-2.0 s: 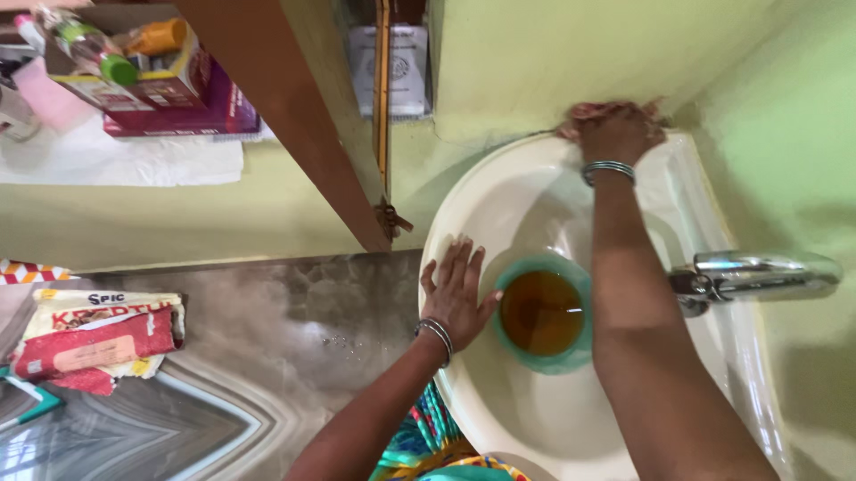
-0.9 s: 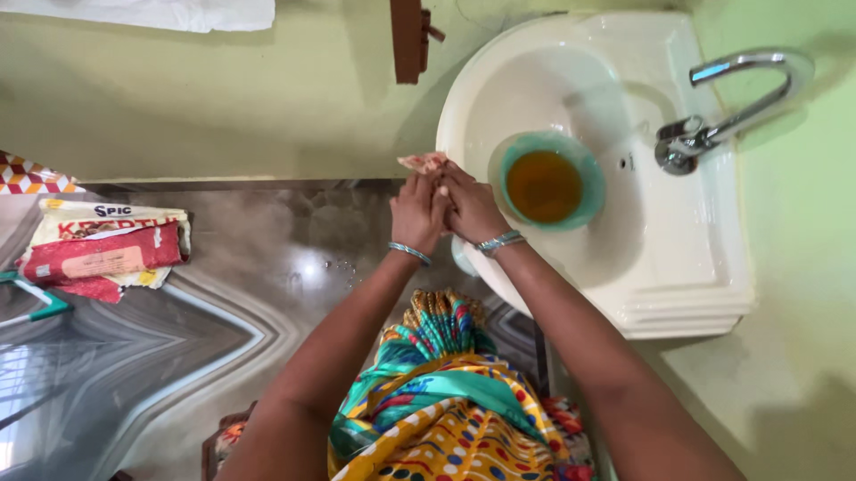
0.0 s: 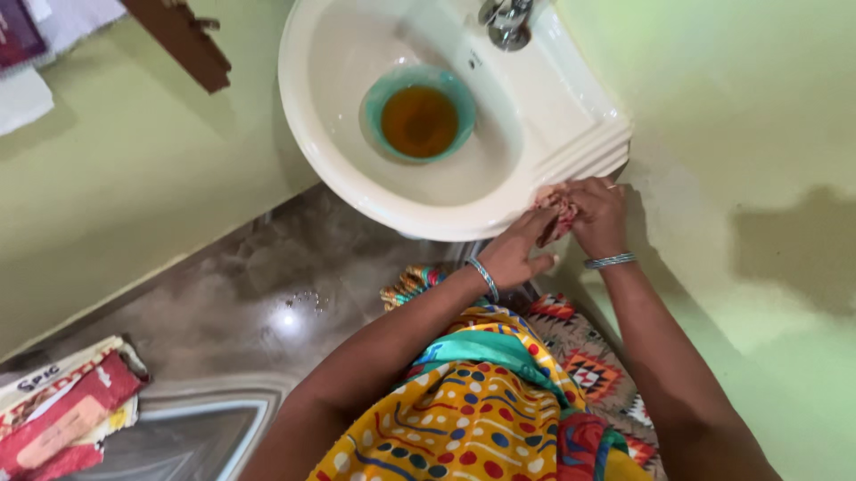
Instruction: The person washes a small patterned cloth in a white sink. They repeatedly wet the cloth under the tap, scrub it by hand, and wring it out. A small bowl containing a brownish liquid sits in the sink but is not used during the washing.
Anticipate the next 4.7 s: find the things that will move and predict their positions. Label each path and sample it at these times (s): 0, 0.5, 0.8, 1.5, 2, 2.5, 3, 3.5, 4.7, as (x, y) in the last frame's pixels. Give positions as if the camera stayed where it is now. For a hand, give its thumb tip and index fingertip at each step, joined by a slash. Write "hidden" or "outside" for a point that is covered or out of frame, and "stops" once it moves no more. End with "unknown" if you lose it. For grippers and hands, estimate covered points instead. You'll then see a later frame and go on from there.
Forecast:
pink and red patterned cloth: (556, 208) (546, 99) (513, 73) (657, 3) (569, 10) (551, 87) (514, 27) (551, 37) outside
left hand: (555, 258)/(557, 201) (530, 171)/(527, 125) (513, 141)/(503, 101) (532, 85)/(534, 59) outside (527, 23)/(528, 17) (495, 55)/(499, 52) (484, 62)/(488, 43) (370, 123)/(363, 96)
right hand: (567, 200)/(566, 195) (559, 124)/(566, 78) (519, 92)/(523, 57) outside outside (554, 24)/outside (534, 35)/outside (556, 91)/(549, 48) (412, 6)/outside

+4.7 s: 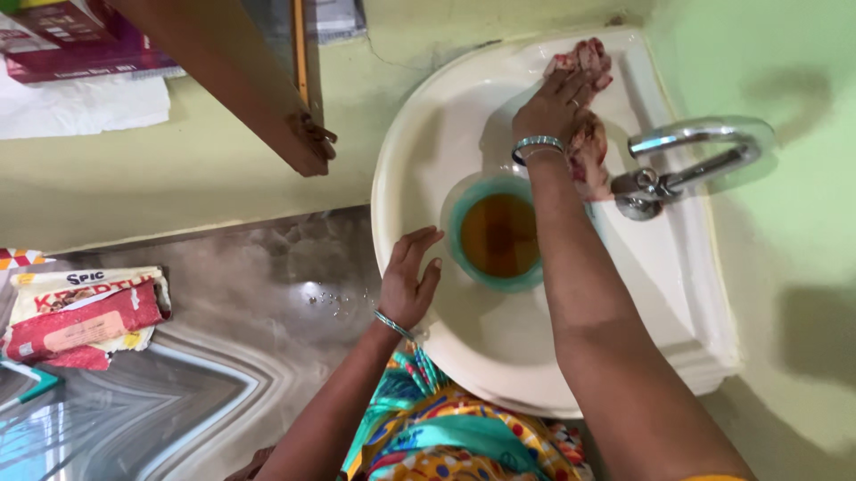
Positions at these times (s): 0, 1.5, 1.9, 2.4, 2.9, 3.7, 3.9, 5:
pink and red patterned cloth: (584, 114) (483, 324) (474, 250) (520, 188) (458, 278) (493, 132) (443, 178) (448, 142)
small teal plastic bowl: (503, 234) (506, 231) (507, 201) (585, 94) (609, 79) stops
left hand: (436, 263)/(439, 233) (457, 221)/(454, 208) (455, 201)/(452, 185) (525, 114)/(514, 95) (535, 87)/(532, 86) (404, 234)/(407, 221) (409, 242)/(414, 228) (419, 243)/(403, 207)
right hand: (532, 107)/(568, 72) (484, 360)/(471, 339) (467, 270)/(466, 254) (506, 217)/(508, 193) (448, 297)/(440, 285) (482, 154)/(486, 148) (437, 211)/(437, 202) (450, 167)/(444, 149)

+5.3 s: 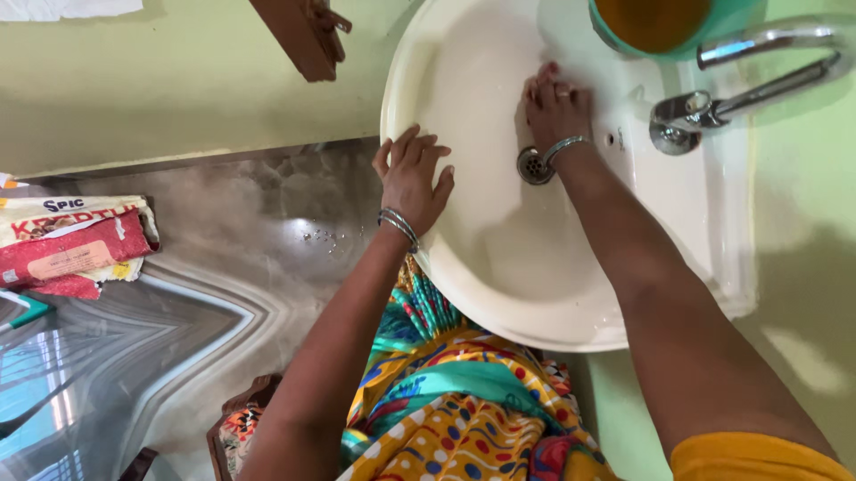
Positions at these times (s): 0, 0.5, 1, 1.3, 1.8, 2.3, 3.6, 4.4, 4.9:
pink and red patterned cloth: (547, 80) (561, 274) (583, 219) (563, 280) (495, 227) (528, 180) (503, 233) (545, 216) (516, 216)
right hand: (537, 121)/(531, 92) (571, 295)/(556, 263) (588, 236)/(587, 209) (579, 312)/(569, 294) (526, 239)/(528, 212) (502, 213)/(495, 197) (539, 212)/(547, 208) (566, 157)/(573, 145) (529, 170)/(534, 156)

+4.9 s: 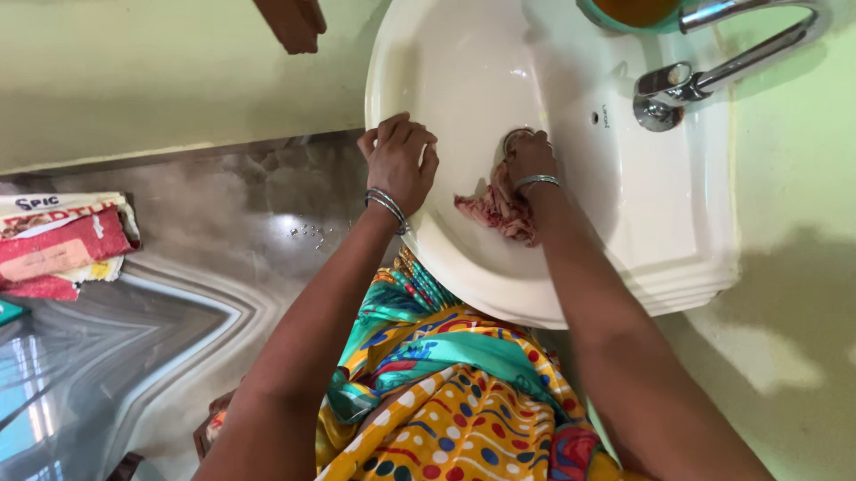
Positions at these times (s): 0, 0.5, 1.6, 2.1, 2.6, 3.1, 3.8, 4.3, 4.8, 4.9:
pink and red patterned cloth: (503, 203) (500, 207) (490, 175) (516, 218) (411, 152) (481, 44) (567, 155) (469, 205) (526, 113) (514, 120)
left hand: (429, 149)/(431, 143) (430, 149)/(433, 142) (471, 238)/(472, 230) (471, 240)/(472, 233) (436, 210)/(440, 179) (468, 188)/(470, 160) (476, 181)/(474, 167) (394, 191)/(400, 177) (395, 204)/(400, 185) (402, 206)/(407, 186)
right hand: (515, 156)/(519, 142) (503, 188)/(512, 153) (476, 201)/(489, 147) (518, 225)/(517, 203) (430, 136)/(409, 143) (494, 60)/(481, 21) (576, 162)/(570, 142) (491, 236)/(491, 213) (547, 134)/(563, 110) (534, 138)/(550, 95)

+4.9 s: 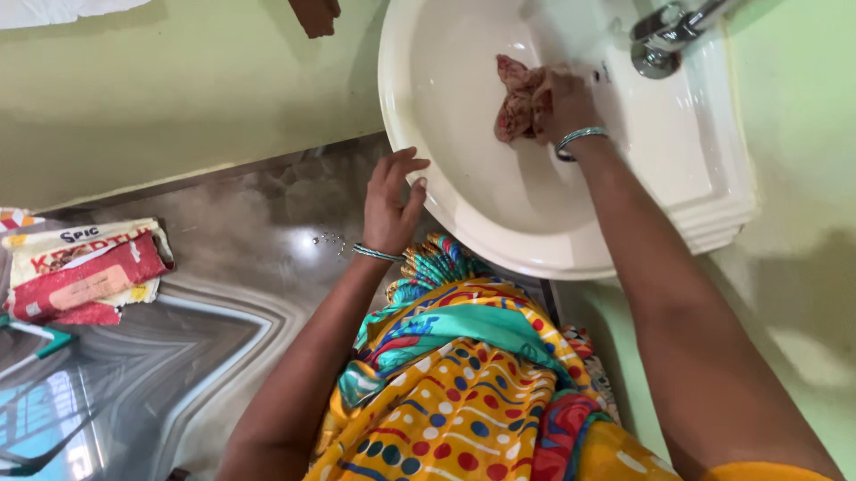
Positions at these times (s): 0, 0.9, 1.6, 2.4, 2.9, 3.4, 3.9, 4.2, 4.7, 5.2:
pink and red patterned cloth: (520, 102) (506, 218) (462, 26) (549, 158) (511, 197) (491, 205) (553, 106) (563, 172) (589, 182) (628, 148)
small teal plastic bowl: outside outside outside outside outside outside outside outside outside (527, 129)
left hand: (420, 183)/(424, 163) (431, 175)/(436, 153) (416, 189)/(414, 161) (413, 195)/(421, 178) (356, 192)/(360, 177) (472, 139)/(486, 125) outside outside (508, 38)/(504, 23) (476, 134)/(480, 115)
right hand: (541, 117)/(553, 72) (511, 228)/(490, 212) (475, 45)/(465, 35) (547, 167)/(561, 156) (520, 214)/(508, 203) (491, 188)/(476, 173) (567, 100)/(561, 74) (588, 159)/(587, 135) (620, 176)/(621, 152) (654, 142)/(664, 110)

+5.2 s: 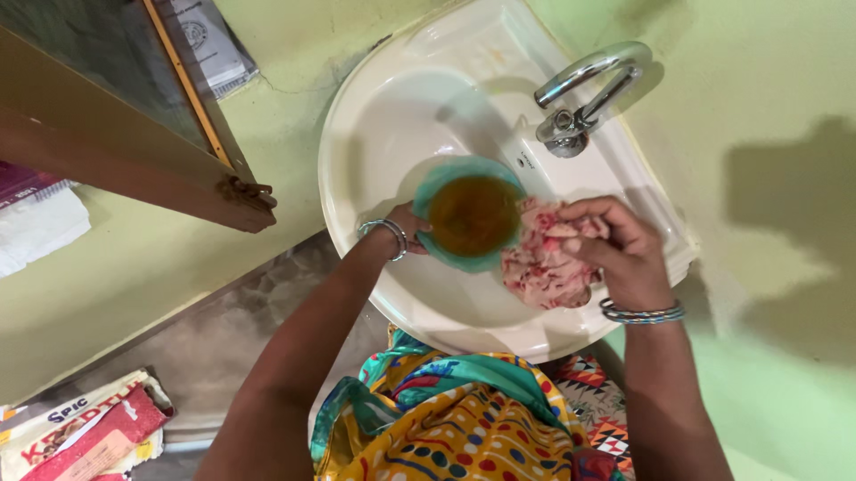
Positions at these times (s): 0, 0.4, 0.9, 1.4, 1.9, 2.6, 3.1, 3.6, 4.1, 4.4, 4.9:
pink and red patterned cloth: (551, 254) (543, 173) (476, 27) (471, 47) (499, 82) (535, 157) (460, 34) (492, 119) (448, 58) (441, 50) (505, 98)
small teal plastic bowl: (472, 214) (473, 213) (455, 188) stops
left hand: (429, 227)/(429, 207) (437, 218)/(430, 199) (412, 106)/(421, 102) (497, 83)/(490, 38) (508, 124)/(521, 107) (502, 183)/(534, 173) (458, 62)/(471, 33) (478, 134)/(486, 104) (452, 85)/(447, 50) (468, 48)/(466, 32) (511, 144)/(512, 106)
right hand: (570, 244)/(570, 216) (561, 169)/(568, 134) (478, 76)/(460, 27) (468, 172)/(466, 149) (492, 214)/(484, 194) (562, 258)/(560, 241) (574, 254)/(573, 244) stops

